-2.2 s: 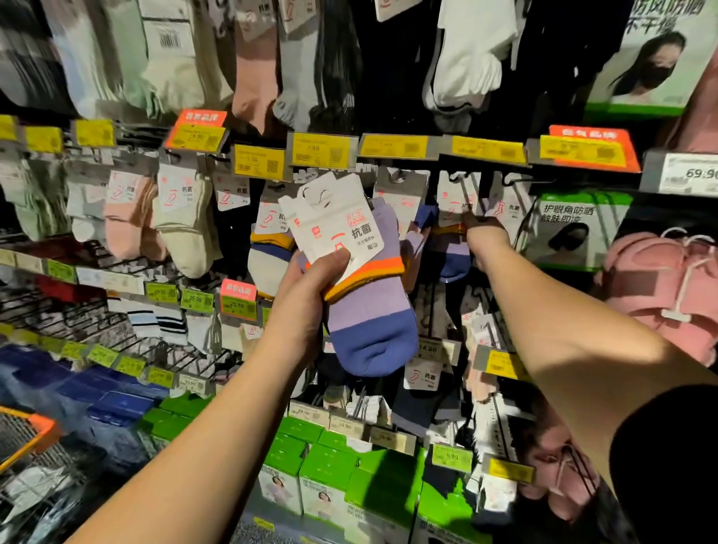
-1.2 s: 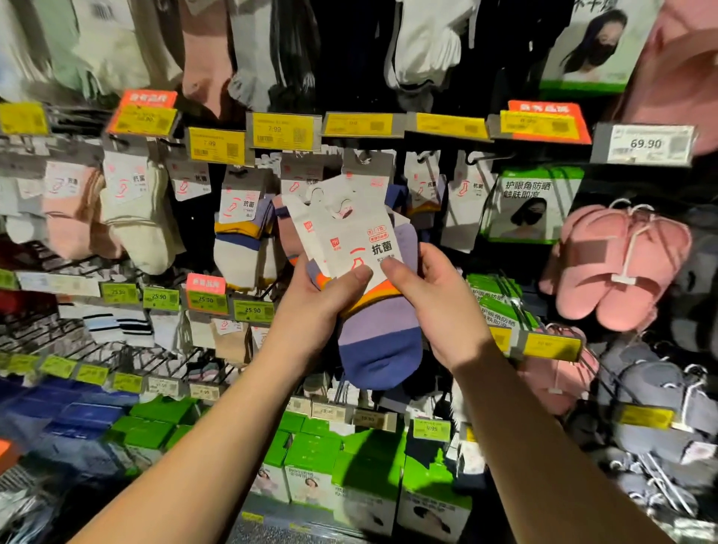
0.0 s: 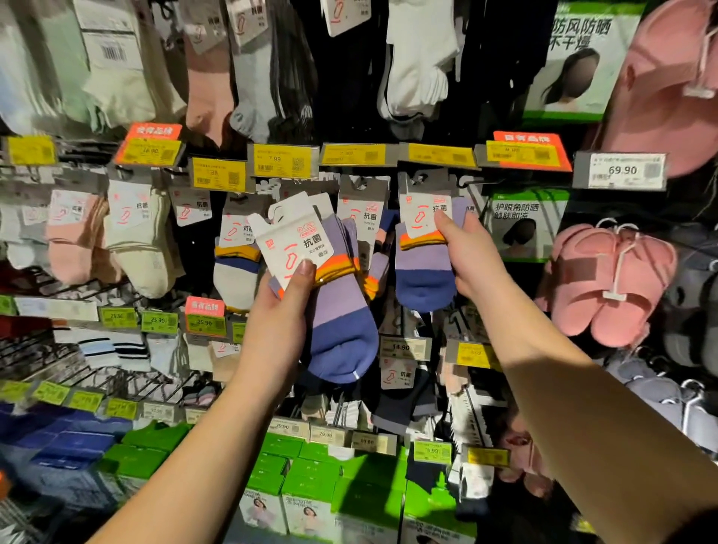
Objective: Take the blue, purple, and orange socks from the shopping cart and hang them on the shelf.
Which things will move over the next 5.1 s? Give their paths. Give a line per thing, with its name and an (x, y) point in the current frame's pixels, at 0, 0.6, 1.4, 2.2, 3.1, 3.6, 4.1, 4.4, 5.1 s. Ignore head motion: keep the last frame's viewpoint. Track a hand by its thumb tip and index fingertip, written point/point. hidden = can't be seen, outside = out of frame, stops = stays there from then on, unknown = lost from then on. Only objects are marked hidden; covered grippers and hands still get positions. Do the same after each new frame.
purple and navy socks with orange cuff: (330, 292) (337, 293) (344, 309) (365, 326) (430, 248) (422, 243) (420, 239) (418, 233) (418, 233)
purple and navy socks with orange cuff: hidden hidden hidden hidden (335, 295) (336, 294) (332, 297) (335, 307) (375, 319)
left hand: (303, 261)/(306, 258) (313, 258)/(312, 258) (331, 282)/(325, 276) (318, 288)/(336, 291) (300, 270)/(306, 274) (300, 267)/(309, 269) (295, 269)/(303, 270) (306, 277)/(308, 277) (364, 308)/(351, 277)
right hand: (435, 212)/(442, 209) (438, 221)/(440, 228) (412, 266)/(401, 273) (380, 304)/(375, 292) (445, 219)/(448, 213) (436, 220)/(443, 225) (431, 228)/(445, 237) (437, 271)/(431, 274) (386, 299)/(385, 280)

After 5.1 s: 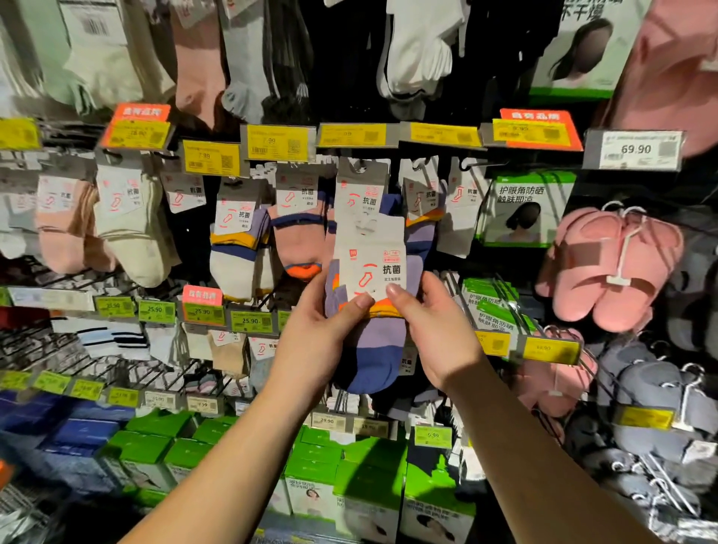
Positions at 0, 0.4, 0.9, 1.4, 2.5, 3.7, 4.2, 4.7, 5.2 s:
purple and navy socks with orange cuff: (376, 307) (438, 266) (434, 229) (424, 228) (434, 211) hidden hidden hidden hidden
purple and navy socks with orange cuff: hidden (336, 283) (340, 277) (338, 281) (392, 282) (426, 230) (421, 231) (420, 241) (420, 241)
left hand: (365, 297)/(351, 264) (325, 273)/(327, 263) (318, 271)/(325, 257) (317, 273)/(323, 259) (378, 273)/(384, 262) (415, 263)/(401, 247) (417, 289)/(402, 273) (421, 432)/(418, 443) outside
right hand: (387, 286)/(387, 267) (455, 241)/(452, 230) (449, 199)/(451, 194) (439, 202)/(446, 207) (418, 257)/(403, 257) (432, 205)/(437, 215) (431, 229)/(448, 244) (463, 475)/(465, 488) outside

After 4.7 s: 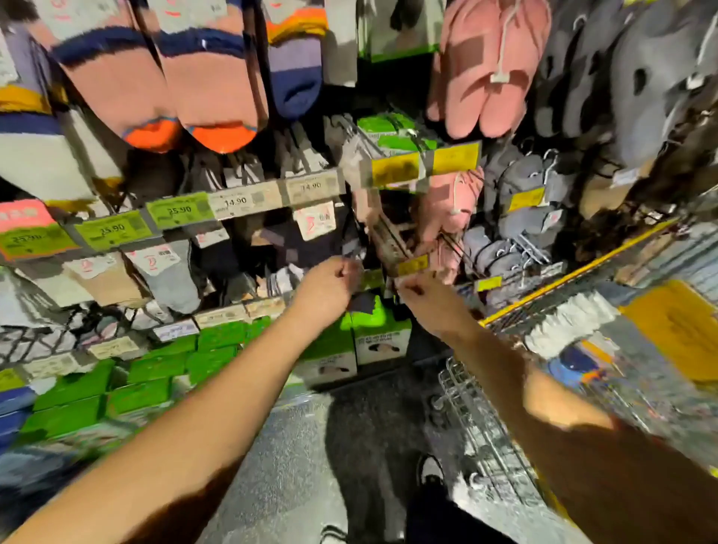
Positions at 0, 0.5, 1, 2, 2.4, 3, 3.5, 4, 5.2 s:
purple and navy socks with orange cuff: (583, 359) (583, 359) (583, 359) (590, 360) (608, 370) (624, 349) (522, 285) (359, 207) (304, 123)
left hand: (358, 271)/(358, 282) (504, 335)/(503, 345) (559, 362)/(556, 371) (579, 363)/(573, 361) (594, 377)/(571, 373) (621, 331)/(617, 354) (532, 270)/(538, 286) (368, 204)/(368, 187) (220, 68)/(190, 58)
right hand: (402, 293)/(406, 302) (527, 369)/(527, 373) (583, 368)/(584, 380) (598, 360)/(575, 362) (612, 374)/(586, 372) (622, 349)/(597, 349) (518, 280)/(500, 288) (361, 200)/(354, 217) (296, 75)/(268, 81)

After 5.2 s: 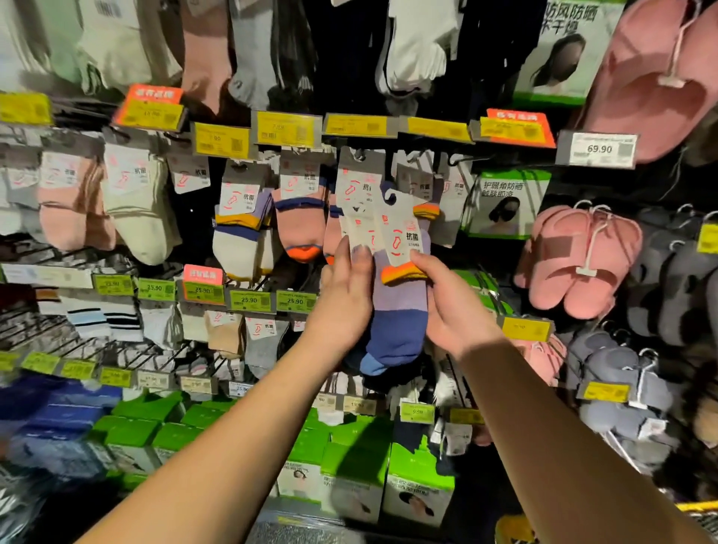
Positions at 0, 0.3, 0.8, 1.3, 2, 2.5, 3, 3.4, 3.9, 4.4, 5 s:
purple and navy socks with orange cuff: (401, 283) (403, 276) (414, 262) (426, 216) (412, 212) (421, 209) (421, 209) hidden hidden hidden hidden
purple and navy socks with orange cuff: hidden (362, 266) (359, 271) (341, 252) (336, 249) (343, 264) (380, 279) (411, 258) (422, 221) (415, 217) (426, 213)
orange and blue socks: hidden hidden hidden hidden hidden hidden hidden (345, 275) (349, 272) (354, 272) (358, 284)
left hand: (363, 245)/(348, 231) (365, 240)/(343, 225) (355, 242)/(334, 226) (324, 224)/(311, 211) (313, 223)/(307, 212) (331, 237)/(313, 223) (364, 248)/(345, 226) (324, 246)/(310, 228) (326, 238)/(310, 221) (332, 238)/(315, 220) (346, 260)/(331, 237)
right hand: (406, 254)/(388, 251) (414, 251)/(393, 246) (424, 236)/(406, 230) (437, 189)/(434, 181) (424, 193)/(437, 209) (425, 209)/(418, 226) (387, 247)/(375, 241) (423, 235)/(415, 223) (433, 192)/(427, 191) (427, 194)/(436, 215) (408, 247)/(399, 260)

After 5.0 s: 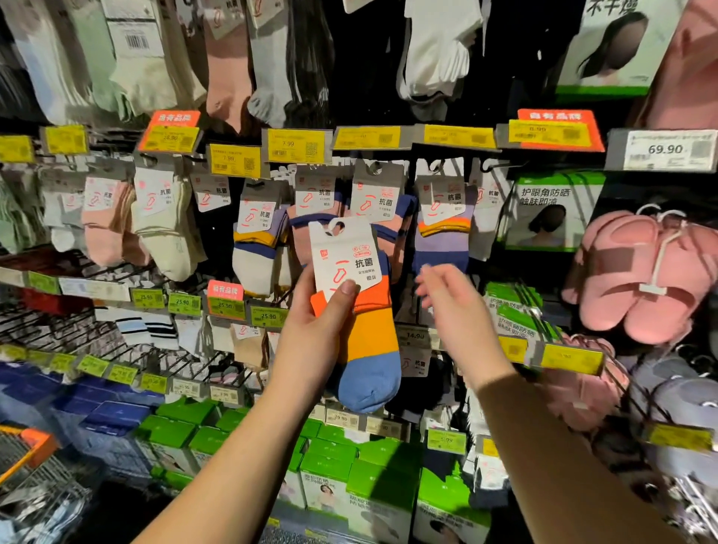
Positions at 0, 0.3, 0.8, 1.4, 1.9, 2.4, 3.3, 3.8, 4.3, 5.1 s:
orange and blue socks: (359, 314) (382, 326) (400, 330) (448, 236) (444, 242) (441, 232) (449, 235) hidden hidden hidden
orange and blue socks: hidden hidden (349, 291) (353, 299) (347, 302) (349, 304) (390, 315) (445, 260) (446, 235) (440, 235)
left hand: (350, 285)/(335, 259) (374, 300)/(360, 264) (352, 297)/(338, 261) (330, 272)/(308, 233) (322, 272)/(306, 236) (327, 275)/(309, 237) (381, 291)/(354, 244) (329, 279)/(312, 242) (332, 274)/(319, 241) (339, 274)/(325, 241)
right hand: (423, 269)/(413, 283) (389, 291)/(393, 290) (417, 297)/(409, 288) (455, 193)/(456, 197) (455, 203)/(454, 207) (455, 203)/(471, 224) (396, 286)/(393, 278) (458, 236)/(456, 231) (455, 200)/(454, 202) (460, 222)/(475, 241)

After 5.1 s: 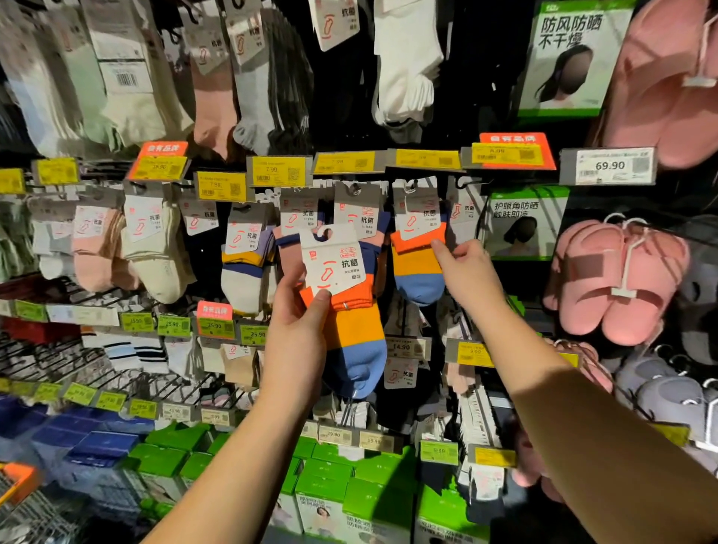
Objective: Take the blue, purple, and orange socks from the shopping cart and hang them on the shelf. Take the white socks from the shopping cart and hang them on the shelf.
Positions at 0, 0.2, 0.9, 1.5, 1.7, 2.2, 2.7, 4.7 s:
orange and blue socks: (349, 311) (361, 313) (415, 259) (417, 253) (415, 250) (414, 255) (414, 255) hidden
left hand: (322, 289)/(308, 259) (341, 294)/(330, 264) (400, 240)/(403, 250) (402, 266)/(402, 256) (402, 271)/(400, 262) (390, 316)/(391, 314) (519, 534)/outside outside
right hand: (435, 236)/(451, 254) (425, 270)/(413, 288) (427, 229)/(422, 230) (426, 222)/(428, 236) (424, 221)/(432, 239) (448, 300)/(460, 309) outside outside

